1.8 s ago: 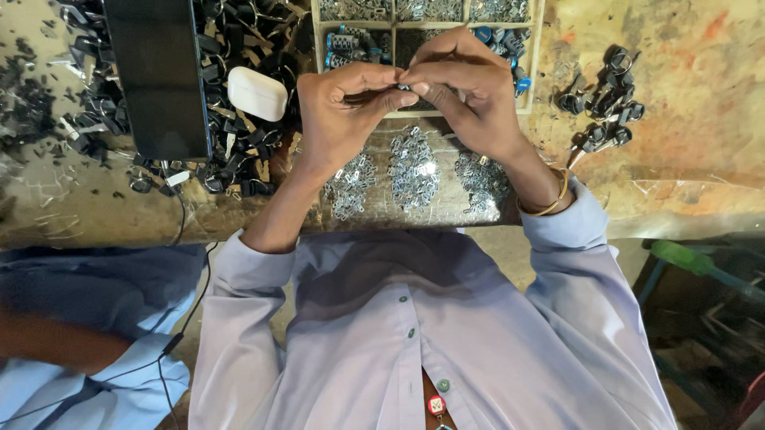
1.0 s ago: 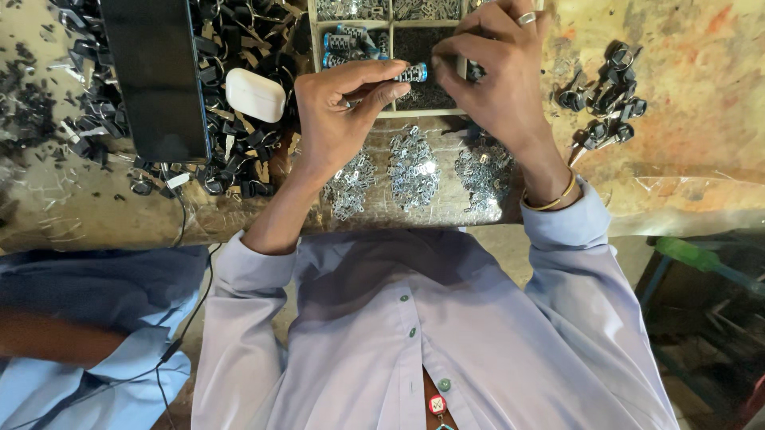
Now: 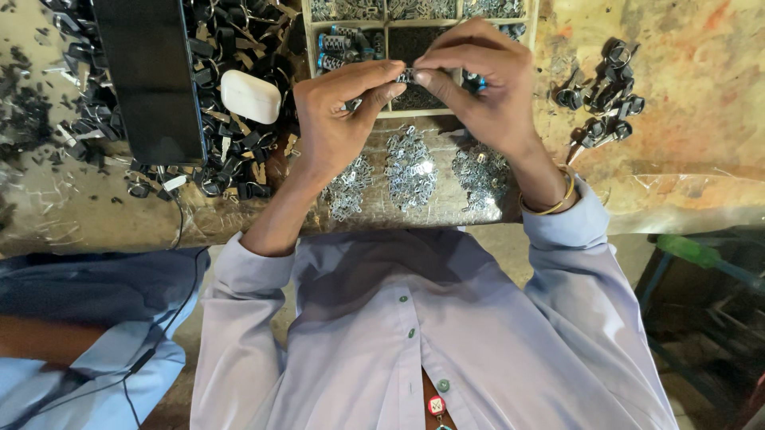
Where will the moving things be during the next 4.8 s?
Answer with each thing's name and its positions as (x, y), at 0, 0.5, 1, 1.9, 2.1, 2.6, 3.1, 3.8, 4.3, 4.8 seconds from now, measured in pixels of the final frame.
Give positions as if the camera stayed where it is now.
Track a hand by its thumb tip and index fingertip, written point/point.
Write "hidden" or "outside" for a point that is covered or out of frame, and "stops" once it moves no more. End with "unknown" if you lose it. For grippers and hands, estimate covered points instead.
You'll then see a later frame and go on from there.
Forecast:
right hand: (420, 75)/(423, 61) (416, 77)/(408, 68) (436, 50)/(447, 48) (416, 70)/(408, 69) (413, 67)/(403, 64) (428, 68)/(431, 58) (431, 67)/(434, 54) (414, 76)/(401, 63) (420, 80)/(404, 59) (475, 135)/(477, 127)

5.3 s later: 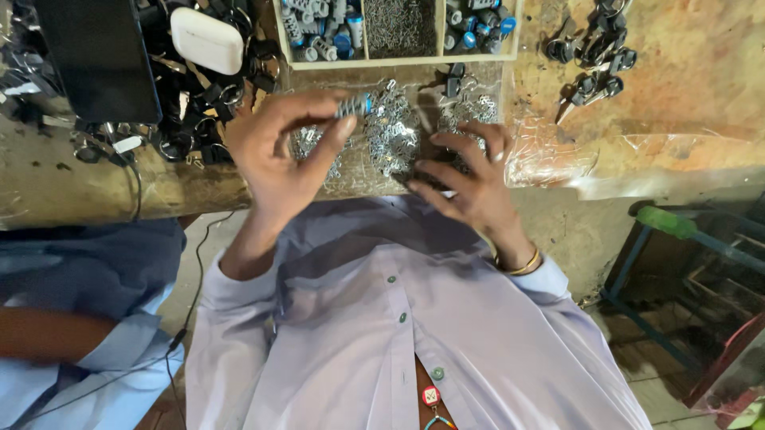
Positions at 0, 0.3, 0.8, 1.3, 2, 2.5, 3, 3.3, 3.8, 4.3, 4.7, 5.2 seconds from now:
lock cylinder with blue cap: (354, 106) (360, 177) (382, 193) (388, 191) (377, 191) (379, 189) (371, 192) (357, 192) (367, 189) (372, 188) (352, 190) (355, 190)
left hand: (342, 116)/(331, 102) (356, 190)/(347, 167) (376, 204)/(370, 190) (382, 201)/(375, 189) (373, 204)/(365, 188) (372, 201)/(367, 187) (363, 203)/(358, 191) (351, 204)/(345, 193) (361, 201)/(356, 187) (361, 202)/(361, 190) (347, 201)/(339, 190) (347, 202)/(343, 190)
right hand: (413, 188)/(423, 169) (409, 206)/(420, 178) (418, 203)/(415, 195) (401, 196)/(409, 182) (440, 200)/(436, 194) (398, 195)/(404, 187) (384, 196)/(383, 180) (381, 206)/(387, 182) (392, 197)/(392, 191) (381, 200)/(386, 188) (371, 201)/(373, 184) (375, 204)/(387, 172)

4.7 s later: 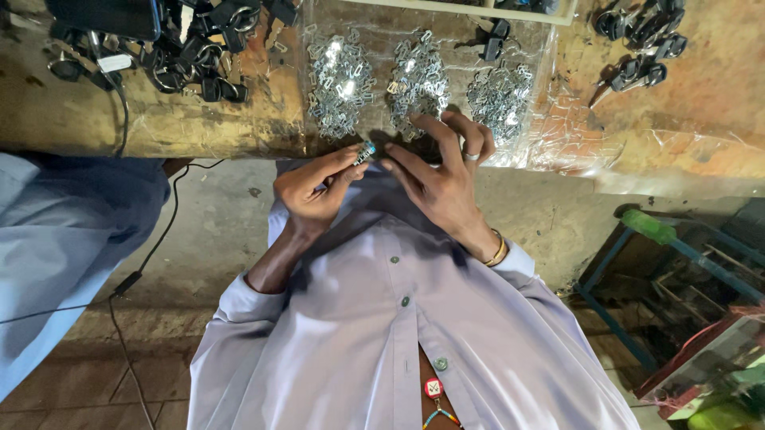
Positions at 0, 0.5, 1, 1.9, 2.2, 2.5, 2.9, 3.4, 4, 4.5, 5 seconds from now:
lock cylinder with blue cap: (363, 153) (367, 153) (366, 153) (367, 151) (333, 152) (355, 155) (365, 154) (335, 153) (370, 153) (396, 172) (388, 161)
bunch of black-headed keys: (493, 41) (493, 41) (493, 41) (493, 41) (493, 41) (493, 41) (493, 41) (493, 41) (493, 41) (493, 41) (532, 138)
left hand: (356, 164)/(349, 151) (357, 165)/(353, 151) (358, 165)/(352, 149) (355, 164)/(354, 153) (329, 164)/(322, 151) (347, 167)/(342, 153) (358, 168)/(351, 154) (332, 165)/(321, 154) (361, 169)/(358, 155) (391, 188)/(395, 176) (391, 169)/(382, 147)
right hand: (383, 167)/(389, 148) (387, 170)/(405, 137) (395, 171)/(396, 156) (371, 170)/(370, 158) (371, 170)/(366, 154) (383, 163)/(385, 155) (374, 171)/(380, 164) (369, 170)/(368, 161) (380, 169)/(383, 160) (397, 198)/(406, 177) (529, 117)/(554, 105)

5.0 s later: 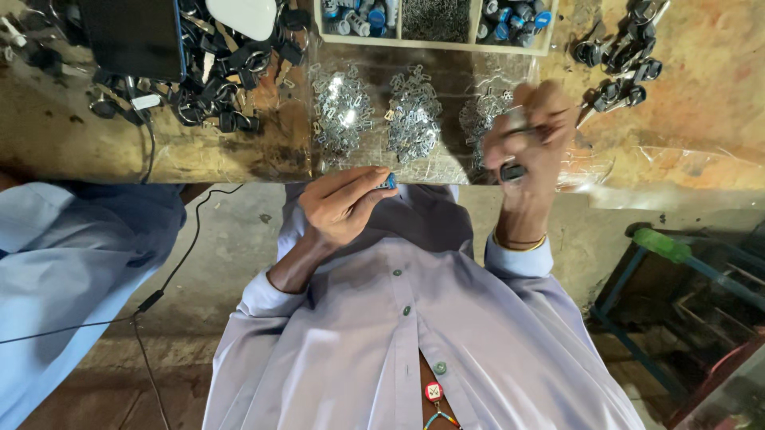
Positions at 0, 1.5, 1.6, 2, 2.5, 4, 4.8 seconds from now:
left hand: (391, 189)/(381, 169) (392, 172)/(381, 153) (391, 153)/(382, 133) (444, 52)/(448, 25) (461, 4)/(469, 2) outside outside

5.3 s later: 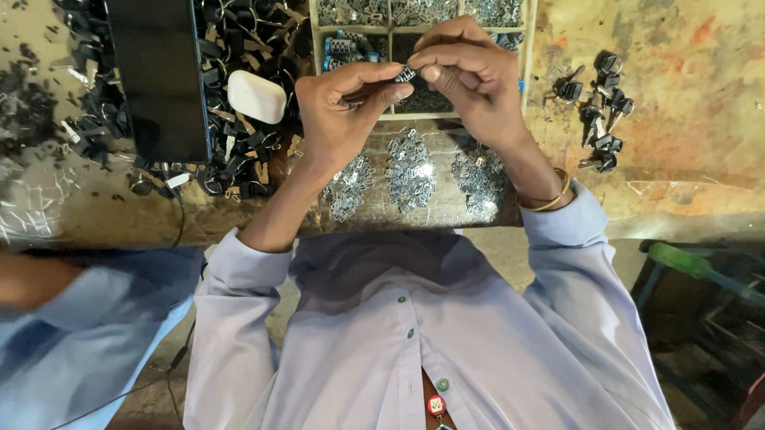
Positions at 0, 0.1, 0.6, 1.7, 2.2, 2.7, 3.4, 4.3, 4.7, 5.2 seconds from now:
lock cylinder with blue cap: (405, 74) (406, 76) (406, 66) (402, 80) (405, 80) (402, 81) (402, 84) (403, 89) (405, 92) (415, 89)
left hand: (404, 89)/(397, 66) (404, 89)/(397, 67) (400, 85)/(392, 63) (401, 89)/(395, 69) (404, 90)/(396, 71) (402, 90)/(395, 71) (399, 90)/(396, 73) (401, 93)/(399, 78) (403, 96)/(401, 81) (408, 98)/(405, 82)
right hand: (426, 72)/(417, 63) (421, 73)/(413, 62) (418, 84)/(424, 72) (412, 78)/(411, 65) (420, 78)/(417, 67) (414, 82)/(413, 68) (413, 83)/(409, 74) (424, 87)/(411, 82) (427, 89)/(414, 87) (438, 76)/(435, 68)

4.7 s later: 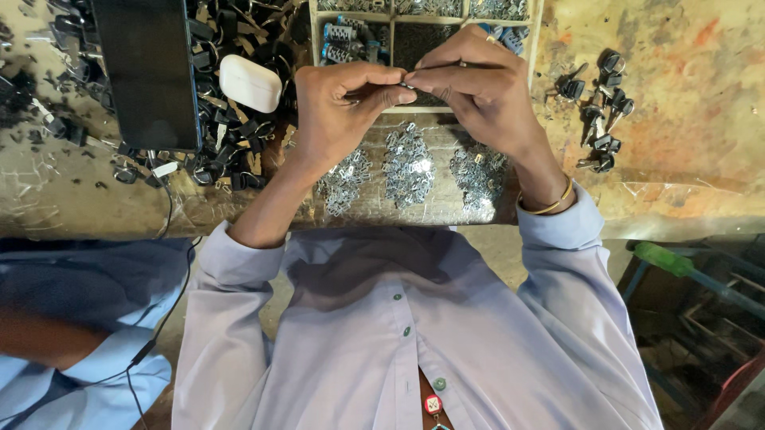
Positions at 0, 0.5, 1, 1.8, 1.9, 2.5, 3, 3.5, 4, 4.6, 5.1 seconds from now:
lock cylinder with blue cap: (406, 84) (417, 81) (412, 82) (412, 79) (415, 73) (415, 73) (412, 74) (413, 73) (415, 71) (414, 70) (407, 109)
left hand: (404, 88)/(402, 72) (409, 90)/(407, 73) (405, 87)/(402, 72) (405, 86)/(401, 72) (402, 84)/(399, 71) (401, 84)/(398, 69) (404, 87)/(400, 69) (407, 86)/(402, 69) (405, 85)/(400, 69) (405, 83)/(400, 67) (392, 121)/(386, 108)
right hand: (429, 82)/(415, 79) (441, 68)/(438, 60) (421, 80)/(417, 71) (427, 75)/(419, 62) (435, 61)/(433, 46) (435, 66)/(439, 58) (429, 71)/(433, 61) (429, 76)/(434, 64) (430, 68)/(432, 60) (455, 63)/(449, 46) (470, 139)/(475, 130)

